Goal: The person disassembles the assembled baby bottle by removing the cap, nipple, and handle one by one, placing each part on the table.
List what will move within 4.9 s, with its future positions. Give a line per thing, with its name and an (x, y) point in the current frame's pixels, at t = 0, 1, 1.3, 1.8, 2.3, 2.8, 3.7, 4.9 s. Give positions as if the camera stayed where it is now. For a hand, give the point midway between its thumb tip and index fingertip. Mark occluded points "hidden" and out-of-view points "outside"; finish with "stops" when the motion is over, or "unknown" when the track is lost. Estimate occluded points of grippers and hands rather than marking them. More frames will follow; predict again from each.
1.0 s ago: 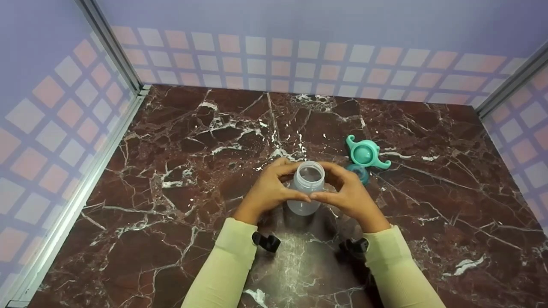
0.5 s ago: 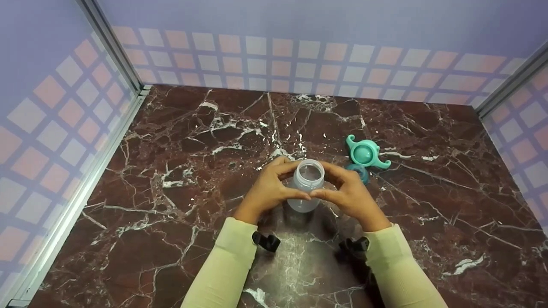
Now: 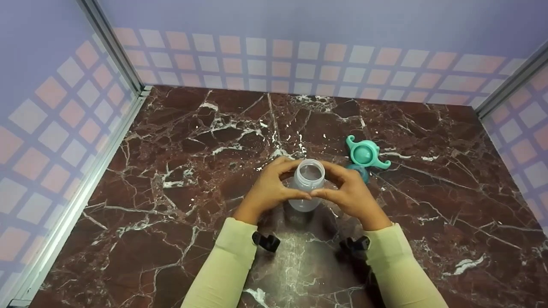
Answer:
clear plastic baby bottle: (307, 184) (308, 182) (308, 181) (309, 179) (313, 174) (321, 166) (331, 154) (340, 147)
right hand: (308, 176) (309, 174) (309, 173) (310, 170) (314, 165) (323, 155) (333, 143) (341, 136)

